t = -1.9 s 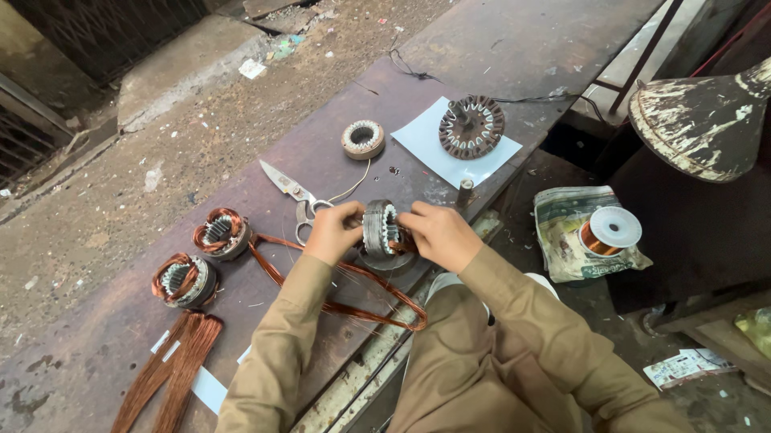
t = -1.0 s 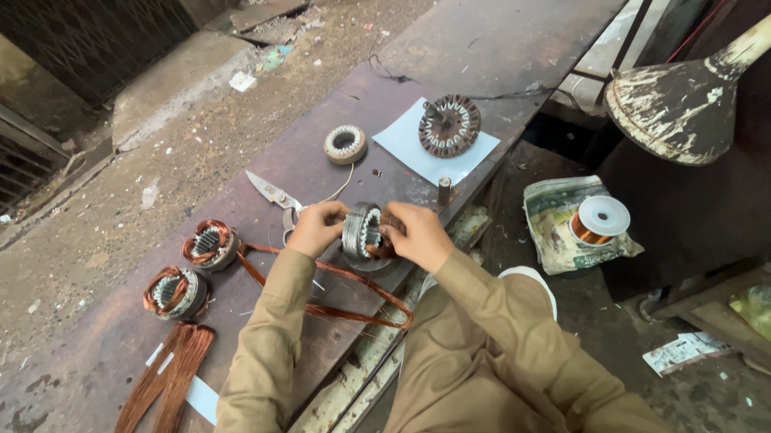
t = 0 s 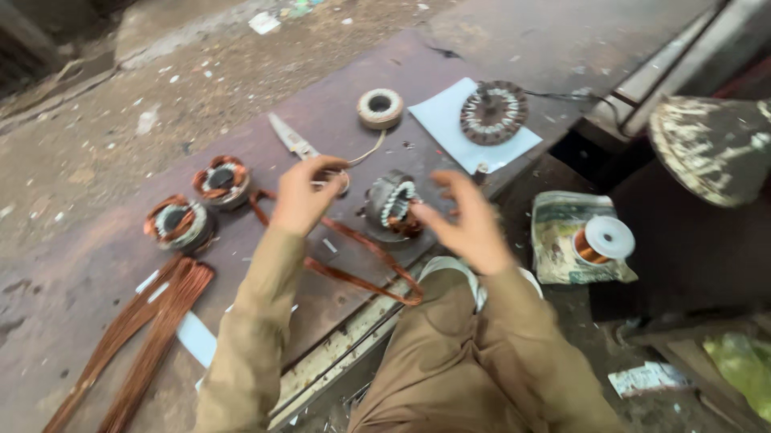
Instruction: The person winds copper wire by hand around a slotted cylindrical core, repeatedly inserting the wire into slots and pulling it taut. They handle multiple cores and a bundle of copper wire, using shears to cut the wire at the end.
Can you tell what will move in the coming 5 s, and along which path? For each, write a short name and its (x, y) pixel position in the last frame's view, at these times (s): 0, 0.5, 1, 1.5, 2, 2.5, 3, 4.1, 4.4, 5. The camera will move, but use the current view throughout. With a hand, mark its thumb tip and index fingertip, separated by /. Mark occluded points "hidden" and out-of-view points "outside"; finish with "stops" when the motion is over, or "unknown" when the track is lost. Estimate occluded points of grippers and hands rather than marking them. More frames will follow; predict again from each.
small white insulation paper piece: hidden (203, 389) (209, 404) (297, 375) (406, 340) (408, 273) hidden hidden (409, 207) hidden
left hand: (343, 181)/(343, 166) (282, 364)/(254, 345) (231, 418)/(219, 409) (344, 381)/(345, 371) (384, 351)/(392, 340) (408, 282)/(411, 262) (399, 331)/(403, 320) (401, 199)/(420, 177) stops
right hand: (419, 208)/(435, 173) (410, 313)/(401, 269) (384, 345)/(370, 319) (381, 357)/(375, 351) (424, 346)/(417, 336) (434, 279)/(429, 273) (440, 319)/(434, 308) (418, 214)/(414, 207) (420, 213)/(418, 203) (417, 208)/(419, 201)

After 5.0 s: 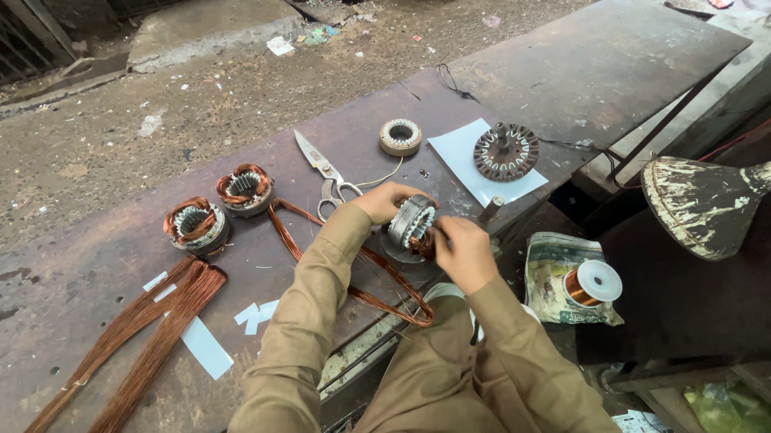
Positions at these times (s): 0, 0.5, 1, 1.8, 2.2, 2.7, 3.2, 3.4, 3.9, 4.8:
grey slotted stator core with partial copper winding: (412, 224) (412, 225) (408, 229) (426, 226) (428, 225) (426, 227) (426, 226) (428, 224) (432, 224) (436, 223)
left hand: (416, 225)/(436, 205) (412, 220)/(429, 201) (401, 209)/(405, 194) (389, 227)/(414, 215) (401, 228)/(421, 220) (394, 232)/(416, 228) (393, 228)/(417, 225) (396, 223)/(418, 219) (396, 215)/(415, 210) (397, 212)/(420, 213)
right hand: (436, 232)/(438, 226) (431, 225)/(442, 212) (432, 222)/(419, 196) (425, 261)/(433, 242) (429, 252)/(434, 243) (440, 250)/(447, 241) (430, 257)/(437, 239) (425, 252)/(428, 239) (429, 245)/(437, 246) (431, 244)/(433, 248)

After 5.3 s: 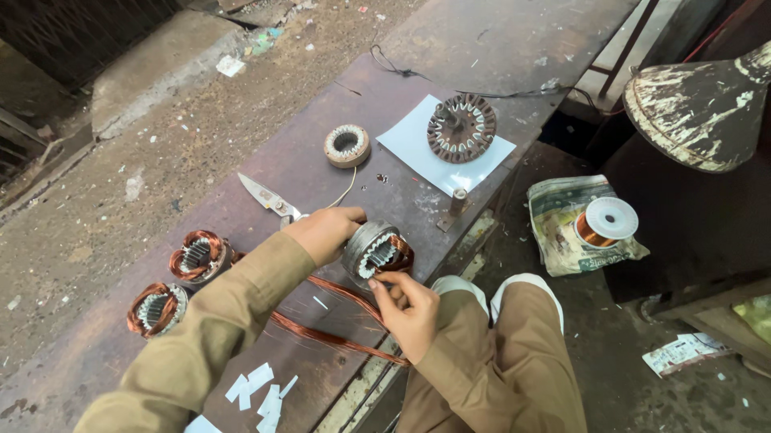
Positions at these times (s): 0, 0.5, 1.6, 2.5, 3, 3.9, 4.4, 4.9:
small white insulation paper piece: (267, 425) (267, 425) (267, 425) (267, 425) (268, 429) outside outside (364, 405)
left hand: (343, 244)/(365, 236) (349, 246)/(372, 235) (351, 250)/(369, 235) (334, 249)/(357, 237) (287, 398)/(276, 375) outside outside (355, 424)/(353, 397)
right hand: (374, 283)/(379, 278) (375, 281)/(382, 272) (385, 273)/(392, 276) (386, 292)/(380, 271) (403, 322)/(403, 297) (338, 422)/(331, 404) outside (366, 427)/(362, 409)

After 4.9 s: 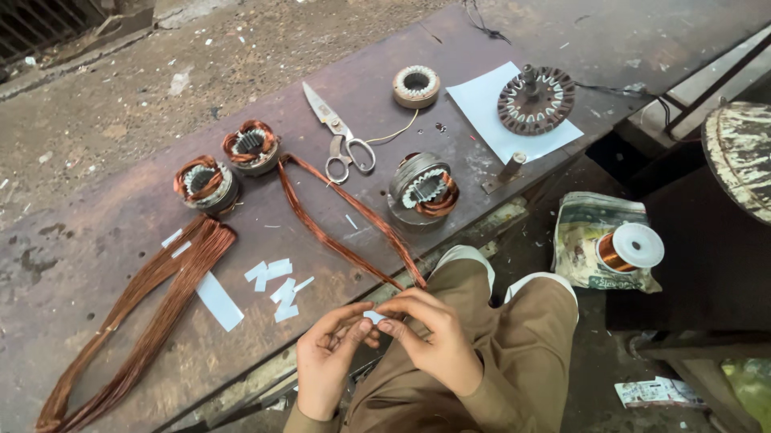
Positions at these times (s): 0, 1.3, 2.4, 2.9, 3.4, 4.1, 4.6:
grey slotted stator core with partial copper winding: (424, 185) (422, 191) (417, 184) (406, 182) (412, 179) (425, 189) (425, 190)
small white insulation paper piece: (375, 316) (424, 210) (436, 207) hidden hidden hidden hidden
left hand: (366, 326)/(368, 304) (407, 186)/(402, 168) (399, 181)/(396, 171) (383, 180)/(381, 175) (420, 145)/(412, 143) (423, 228)/(413, 203) (421, 228)/(410, 210)
right hand: (382, 326)/(382, 310) (429, 215)/(431, 215) (438, 233)/(438, 210) (436, 238)/(433, 205) (481, 238)/(478, 215) (444, 220)/(436, 199) (438, 221)/(439, 207)

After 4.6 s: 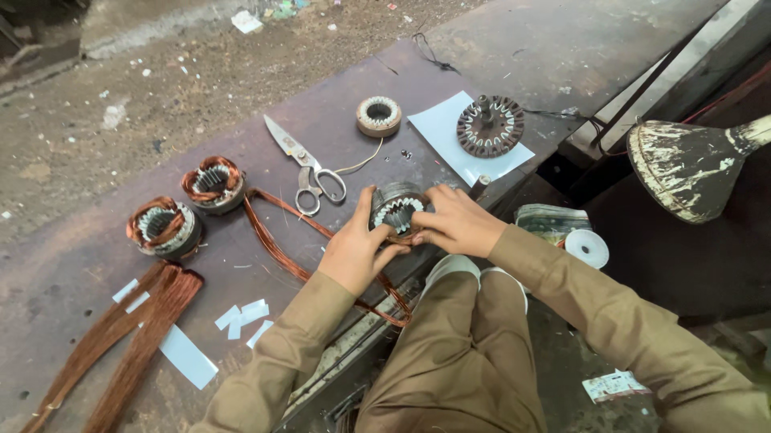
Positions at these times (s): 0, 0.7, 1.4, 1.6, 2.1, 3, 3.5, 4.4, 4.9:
left hand: (403, 251)/(390, 235) (395, 248)/(388, 232) (397, 247)/(386, 237) (399, 242)/(388, 233) (401, 251)/(394, 232) (391, 240)/(376, 190) (398, 255)/(396, 237) (389, 257)/(388, 239) (373, 246)/(383, 242)
right hand: (417, 244)/(417, 230) (416, 250)/(421, 224) (417, 242)/(416, 225) (420, 239)/(419, 228) (422, 246)/(417, 229) (407, 238)/(403, 173) (427, 249)/(416, 233) (394, 266)/(410, 258) (408, 226)/(415, 221)

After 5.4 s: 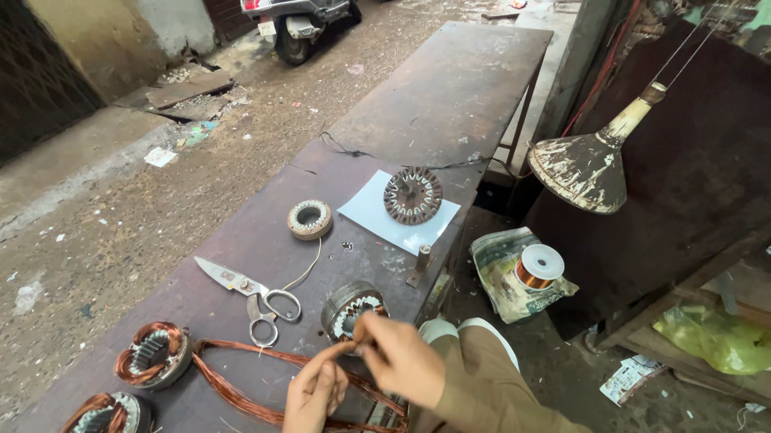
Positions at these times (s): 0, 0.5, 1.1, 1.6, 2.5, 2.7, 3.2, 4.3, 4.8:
left hand: (329, 364)/(346, 347) (330, 369)/(340, 345) (326, 369)/(338, 349) (330, 369)/(340, 349) (330, 371)/(340, 354) (331, 373)/(343, 356) (331, 373)/(340, 350) (341, 379)/(348, 357) (339, 374)/(352, 355)
right hand: (357, 343)/(355, 328) (363, 344)/(360, 327) (350, 366)/(346, 343) (344, 371)/(342, 347) (344, 372)/(343, 347) (355, 349)/(352, 328) (352, 351)/(351, 331) (348, 358)/(349, 338) (352, 346)/(353, 327)

